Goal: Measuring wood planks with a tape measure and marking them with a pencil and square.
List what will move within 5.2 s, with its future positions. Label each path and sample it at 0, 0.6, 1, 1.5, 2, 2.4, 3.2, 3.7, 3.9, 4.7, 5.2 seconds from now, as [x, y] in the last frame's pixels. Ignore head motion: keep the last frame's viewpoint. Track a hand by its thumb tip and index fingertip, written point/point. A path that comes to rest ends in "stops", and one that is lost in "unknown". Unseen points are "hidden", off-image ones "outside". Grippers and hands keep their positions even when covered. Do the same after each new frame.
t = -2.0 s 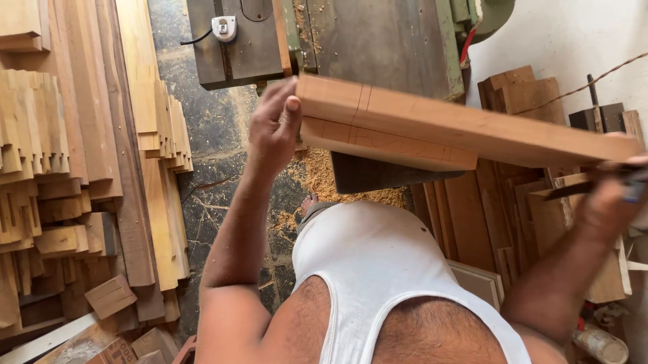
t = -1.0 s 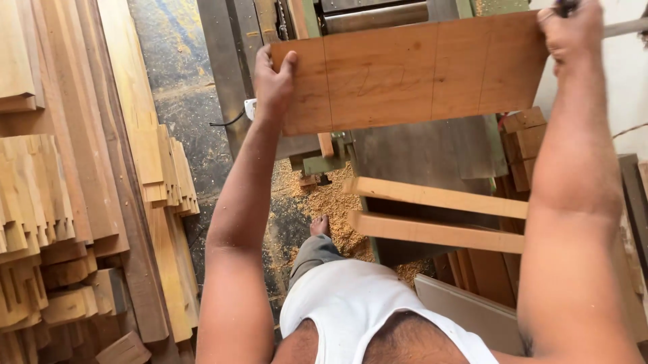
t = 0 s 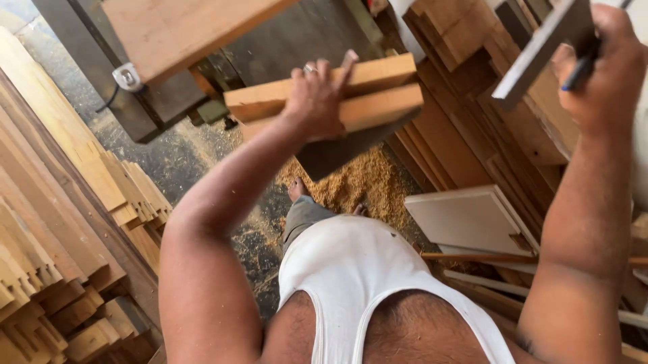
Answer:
short yellowish board with pencil scribble: [322, 88] [311, 126] [337, 122] [337, 122] [337, 122] [337, 122] [325, 121] [329, 126] stops
short orange board with a dark knot: [339, 114] [320, 163] stops
metal try square: [547, 51] [560, 120] [408, 162] [232, 164] [297, 137] [362, 118] [368, 125] [372, 127] [373, 127] [376, 123] [377, 120]
dark pen with blue end: [577, 73] [557, 150] [458, 143] [356, 100] [411, 110] [462, 144] [413, 139] [422, 145] [453, 129] [408, 91] [424, 88]
left hand: [340, 136]/[348, 54] [322, 159]/[328, 136] [350, 149]/[366, 152] [273, 220]/[263, 196] [301, 199]/[297, 182] [343, 170]/[344, 156] [352, 170]/[351, 153] stops
right hand: [611, 37]/[622, 30] [547, 118]/[544, 120] [418, 163]/[438, 147] [329, 116]/[354, 80] [371, 99]/[399, 66] [440, 141]/[447, 132] [392, 142]/[402, 130] [411, 137]/[411, 132] [453, 126]/[451, 109] [395, 84]/[394, 82] [401, 97]/[396, 105]

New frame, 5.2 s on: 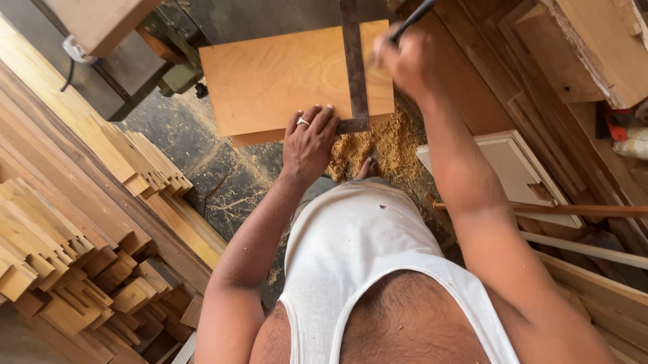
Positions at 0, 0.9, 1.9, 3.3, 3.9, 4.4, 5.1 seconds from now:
metal try square: [355, 73] [283, 98] [289, 94] [293, 96] [295, 104] [277, 99] [272, 107]
dark pen with blue end: [407, 24] [357, 148] [367, 138] [259, 35] [268, 70] [285, 103] [253, 100]
left hand: [336, 137]/[334, 114] [312, 148]/[311, 138] [340, 147]/[335, 133] [345, 149]/[347, 138] [345, 147]/[345, 138] [328, 149]/[327, 137] [327, 151]/[327, 145]
right hand: [379, 41]/[376, 52] [338, 156]/[341, 141] [349, 147]/[352, 131] [253, 58]/[262, 51] [258, 72]/[262, 66] [266, 118]/[272, 112] [258, 134]/[262, 128]

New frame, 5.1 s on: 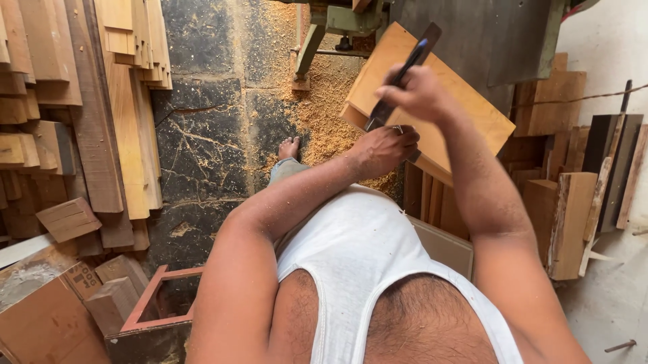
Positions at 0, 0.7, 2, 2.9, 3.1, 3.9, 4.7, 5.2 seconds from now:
short yellowish board with pencil scribble: [429, 103] [429, 103] [432, 89] [481, 56] [607, 136] [458, 107] [462, 115] [460, 111]
metal try square: [397, 83] [400, 80] [329, 72] [413, 71] [524, 117] [442, 98] [433, 91] [431, 92]
dark pen with blue end: [405, 67] [431, 91] [502, 132] [498, 102] outside [518, 160] [540, 163] [520, 123]
left hand: [406, 153]/[409, 148] [404, 155]/[411, 149] [348, 78]/[343, 73] [441, 90]/[442, 44] [553, 158]/[582, 116] [439, 173]/[451, 164] [431, 161]/[438, 152] [431, 160]/[434, 155]
right hand: [380, 94]/[384, 92] [397, 99]/[393, 95] [504, 122]/[515, 110] [477, 93]/[506, 73] outside [518, 148]/[523, 145] [522, 151]/[535, 145] [499, 115]/[487, 119]

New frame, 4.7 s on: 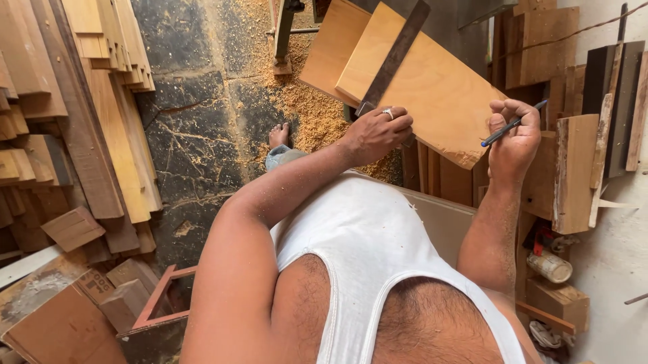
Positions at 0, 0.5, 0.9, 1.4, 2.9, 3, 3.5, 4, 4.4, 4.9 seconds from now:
short yellowish board with pencil scribble: [423, 85] [419, 82] [419, 82] [419, 82] [431, 87] [424, 82] [415, 71] [438, 80] stops
metal try square: [391, 63] [389, 64] [386, 66] [386, 65] [403, 73] [410, 73] [446, 90] [448, 94] [445, 91] [450, 89]
dark pen with blue end: [514, 123] [481, 85] [395, 58] [387, 56] [494, 141] [489, 134] [483, 122] [510, 138] [491, 85] [466, 151]
left hand: [402, 137]/[407, 128] [401, 137]/[404, 131] [402, 137]/[405, 133] [403, 142]/[404, 134] [356, 127]/[362, 105] [362, 127]/[368, 106] [395, 130]/[404, 114] stops
right hand: [494, 113]/[507, 105] [457, 80]/[448, 86] [372, 75]/[376, 77] [365, 76]/[370, 78] [486, 134]/[505, 125] [485, 129]/[504, 118] [466, 120]/[488, 110] [513, 127]/[521, 113] [485, 69]/[483, 66] [453, 142]/[451, 139]

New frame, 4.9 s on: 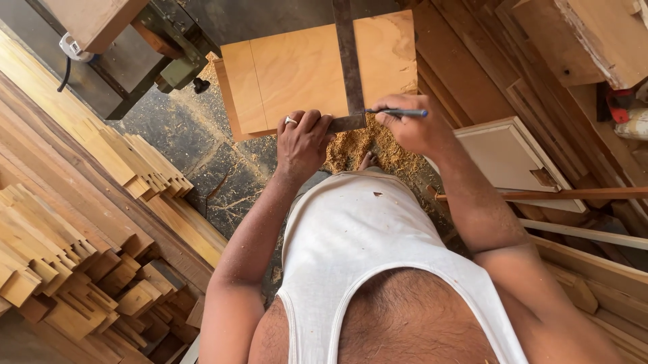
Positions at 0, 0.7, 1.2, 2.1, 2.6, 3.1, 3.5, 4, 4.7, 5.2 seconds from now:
short yellowish board with pencil scribble: [320, 71] [320, 71] [320, 71] [323, 76] [317, 76] outside outside outside stops
metal try square: [350, 67] [352, 69] [316, 129] [509, 14] outside [464, 53] [491, 88] [495, 118] [333, 89] [332, 78]
dark pen with blue end: [397, 112] [401, 140] [428, 122] [476, 62] [478, 57] [453, 95] [471, 131] [483, 161] [418, 72] [435, 118]
left hand: [334, 135]/[329, 118] [335, 137]/[331, 120] [288, 164]/[302, 147] [244, 110]/[210, 91] [243, 107]/[245, 91] outside outside [123, 76]/[145, 79] [316, 157]/[314, 132] [321, 134]/[318, 117]
right hand: [377, 113]/[376, 111] [380, 135]/[380, 133] [368, 136]/[416, 85] [449, 50]/[463, 47] [443, 33]/[451, 32] [426, 75]/[436, 76] [449, 109]/[462, 113] [459, 137]/[477, 134] [383, 73]/[390, 60] [402, 124]/[413, 112]

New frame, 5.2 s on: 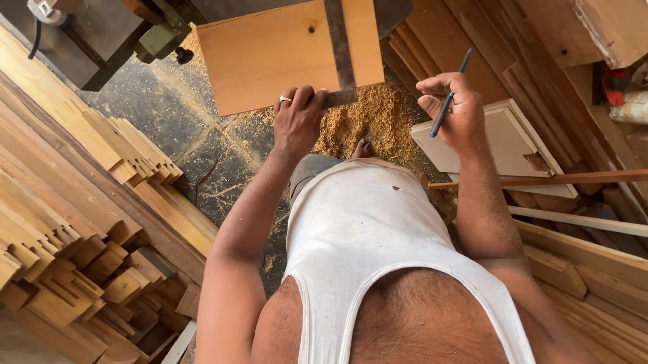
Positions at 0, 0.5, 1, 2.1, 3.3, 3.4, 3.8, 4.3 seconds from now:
metal try square: [340, 51] [342, 54] [341, 48] [340, 46] [271, 65] stops
dark pen with blue end: [452, 92] [440, 80] [370, 8] [399, 49] [352, 84] [360, 80] [294, 54] [252, 69]
left hand: [327, 110]/[324, 92] [330, 113]/[323, 95] [326, 114]/[323, 96] [327, 114]/[324, 99] [323, 117]/[321, 102] [324, 116]/[324, 103] [328, 113]/[328, 106] [327, 113]/[328, 108]
right hand: [418, 98]/[428, 86] [436, 80]/[424, 50] outside [387, 36]/[380, 27] [335, 92]/[337, 73] [333, 79]/[333, 56] [277, 72]/[286, 69] [251, 93]/[256, 88]

